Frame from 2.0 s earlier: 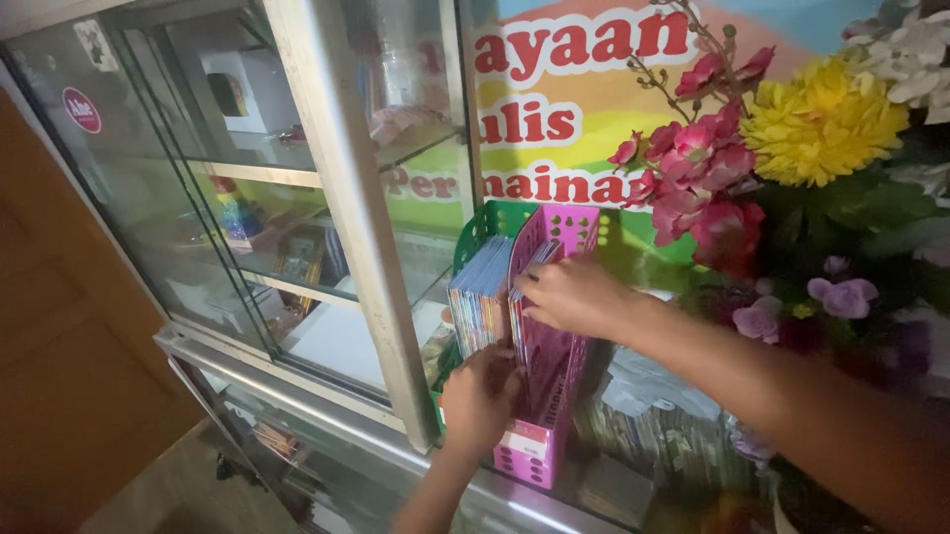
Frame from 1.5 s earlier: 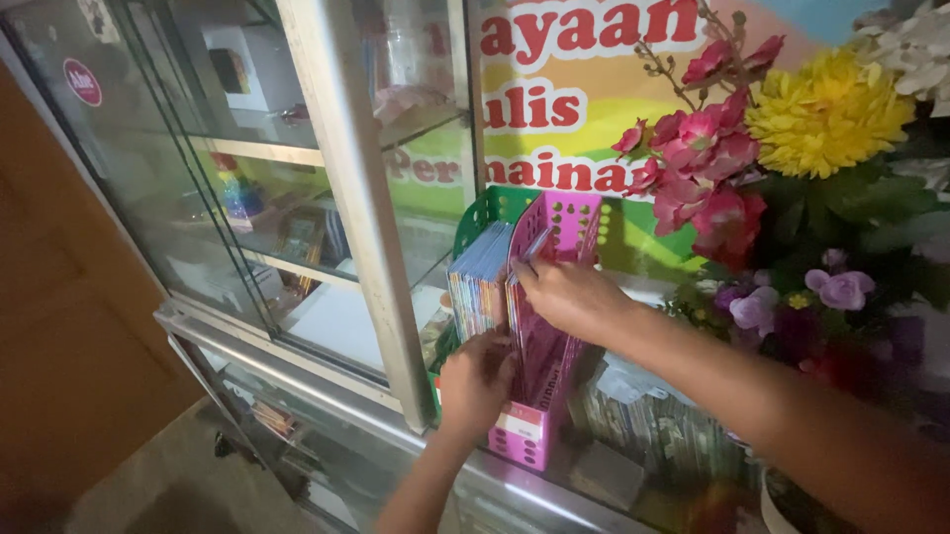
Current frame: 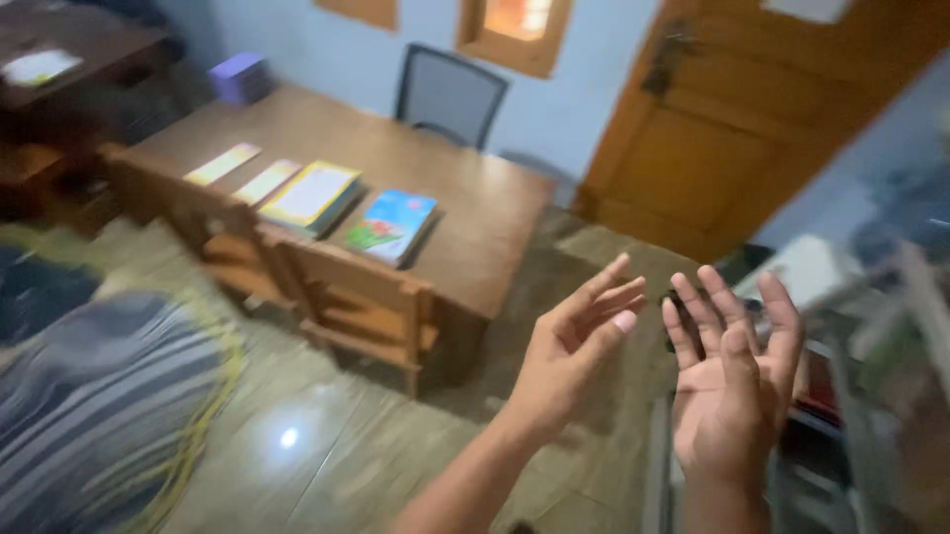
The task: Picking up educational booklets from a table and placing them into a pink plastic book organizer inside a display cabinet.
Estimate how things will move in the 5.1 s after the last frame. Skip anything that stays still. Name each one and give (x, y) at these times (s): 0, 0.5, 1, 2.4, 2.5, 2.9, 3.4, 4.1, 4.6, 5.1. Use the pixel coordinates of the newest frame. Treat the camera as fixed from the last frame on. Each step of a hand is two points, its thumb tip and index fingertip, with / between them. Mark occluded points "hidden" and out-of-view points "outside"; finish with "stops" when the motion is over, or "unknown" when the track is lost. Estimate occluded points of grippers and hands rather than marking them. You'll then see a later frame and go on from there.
blue Rest Area 6B booklet: (392, 225) (392, 225) (392, 225) (414, 212) (414, 210) (395, 184) (371, 184) (442, 201) (490, 279) (635, 459)
left hand: (629, 322)/(626, 265) (410, 193)/(402, 169) (343, 154)/(358, 157) (388, 224)/(383, 222) (385, 221)/(384, 223) (378, 200)/(372, 196) (336, 176)/(340, 178) (393, 175)/(402, 166) (465, 282)/(477, 291) (628, 401)/(639, 408)
right hand: (736, 328)/(766, 276) (508, 210)/(510, 190) (445, 173)/(445, 163) (411, 228)/(431, 231) (411, 227)/(428, 229) (388, 202)/(393, 207) (371, 205)/(376, 209) (430, 218)/(439, 218) (427, 321)/(466, 295) outside

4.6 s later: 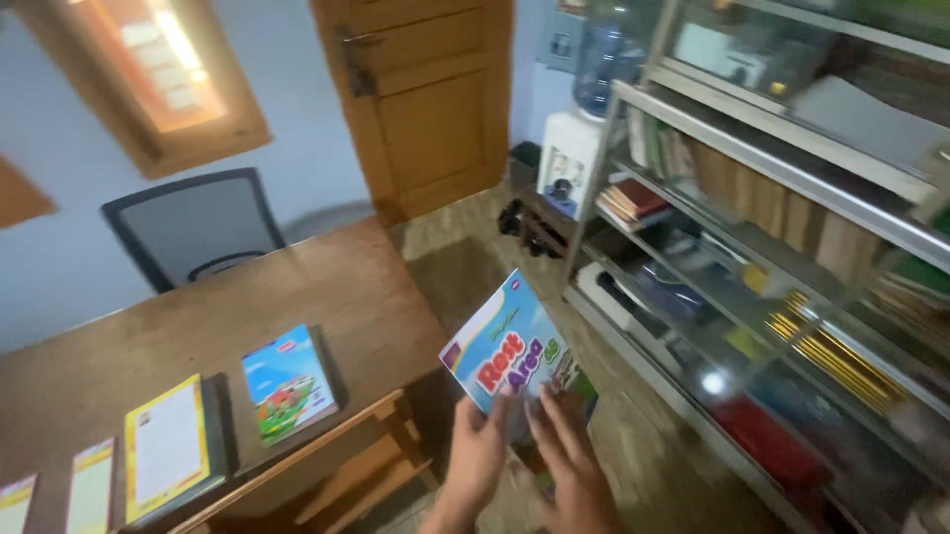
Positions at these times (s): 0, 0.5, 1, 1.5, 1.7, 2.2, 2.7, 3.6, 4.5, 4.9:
blue Rest Area 6B booklet: (517, 363) (795, 366) outside outside outside outside outside outside outside outside
left hand: (507, 390)/(517, 385) (745, 339)/(740, 334) outside outside outside outside outside outside outside outside
right hand: (528, 459)/(538, 401) (873, 409)/(854, 385) outside outside outside outside outside outside outside outside

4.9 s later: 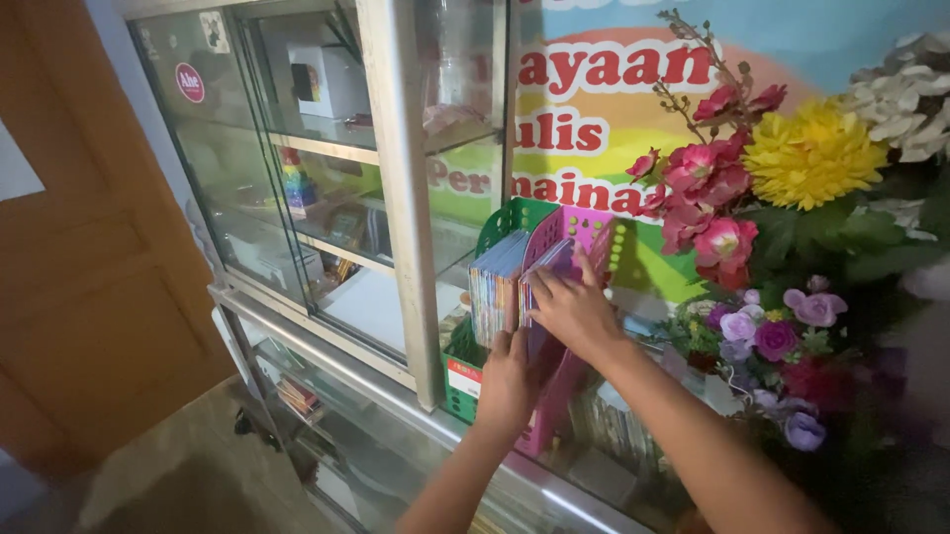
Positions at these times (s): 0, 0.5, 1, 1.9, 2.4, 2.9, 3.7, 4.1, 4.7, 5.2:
blue Rest Area 6B booklet: (546, 274) (537, 318) hidden hidden hidden hidden hidden hidden hidden hidden
left hand: (539, 364)/(524, 333) (508, 376)/(496, 348) (308, 484)/(308, 427) outside unknown
right hand: (531, 318)/(533, 275) (567, 347)/(580, 307) (404, 493)/(422, 422) outside outside outside outside outside outside outside

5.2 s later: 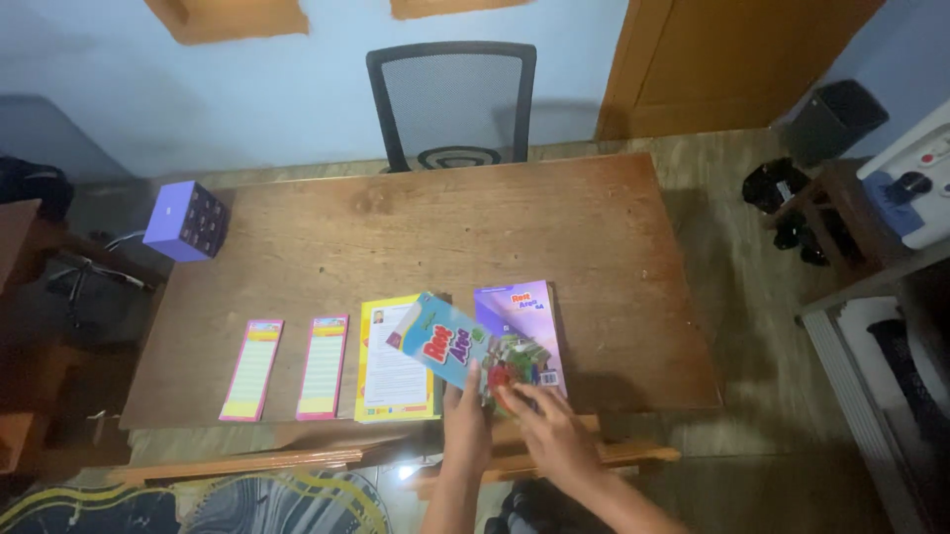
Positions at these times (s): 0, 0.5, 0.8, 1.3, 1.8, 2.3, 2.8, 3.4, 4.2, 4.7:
blue Rest Area 6B booklet: (460, 349) (519, 366) (636, 414) outside outside outside outside hidden hidden hidden
left hand: (472, 367)/(478, 357) (500, 391)/(499, 373) (658, 475)/(661, 447) outside outside outside unknown
right hand: (520, 426)/(501, 389) (622, 391)/(622, 356) (757, 501)/(732, 458) outside outside outside unknown

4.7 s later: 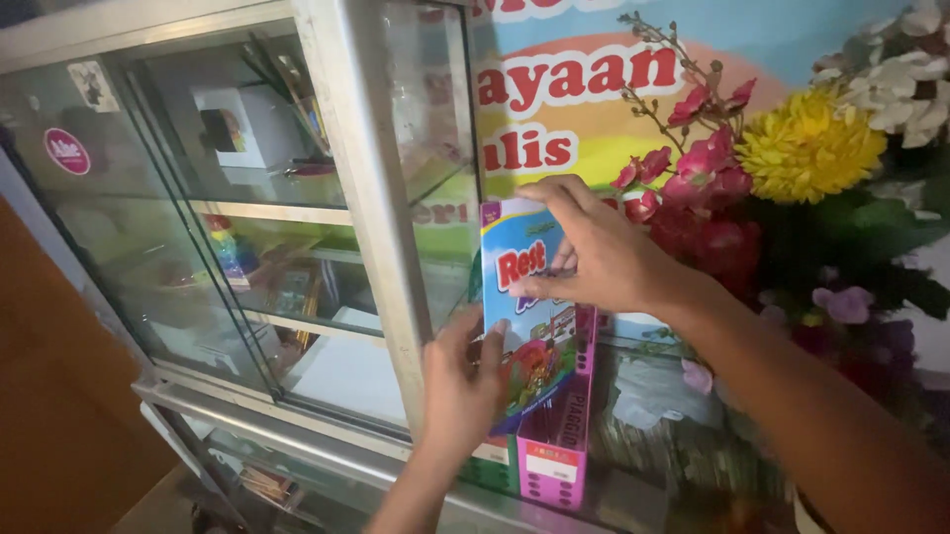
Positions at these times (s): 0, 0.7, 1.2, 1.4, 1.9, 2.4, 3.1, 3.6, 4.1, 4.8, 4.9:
blue Rest Area 6B booklet: (528, 311) (578, 301) (573, 288) (571, 285) (572, 279) (576, 278) (577, 281) (580, 283) (580, 288) stops
left hand: (504, 323)/(507, 309) (559, 341)/(546, 297) (561, 362)/(533, 315) (561, 363)/(536, 313) (586, 355)/(538, 311) (571, 364)/(542, 311) (567, 361)/(544, 317) (571, 347)/(546, 309) (562, 347)/(545, 321) (524, 423)/(542, 387) (525, 422)/(541, 388)
right hand: (521, 295)/(521, 195) (555, 289)/(570, 249) (562, 325)/(566, 282) (564, 326)/(560, 281) (564, 327)/(557, 286) (569, 337)/(563, 281) (570, 336)/(578, 284) (562, 334)/(585, 338) (570, 340)/(579, 338) (583, 415)/(578, 402) (580, 413)/(579, 403)

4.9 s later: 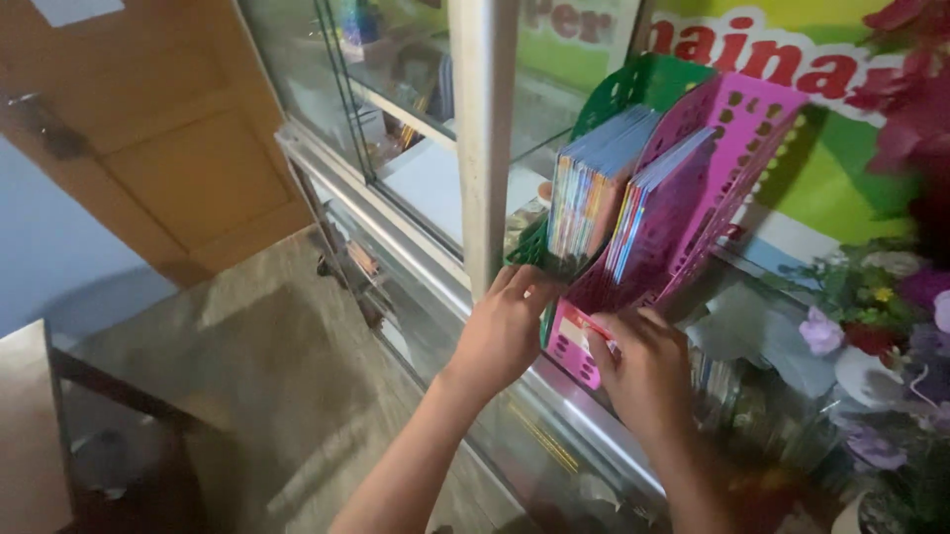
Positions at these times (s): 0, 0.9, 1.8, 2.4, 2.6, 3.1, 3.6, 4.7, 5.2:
left hand: (528, 315)/(561, 290) (381, 430)/(365, 365) outside outside outside outside outside outside outside
right hand: (592, 333)/(596, 322) (451, 423)/(468, 367) outside outside outside outside outside outside outside

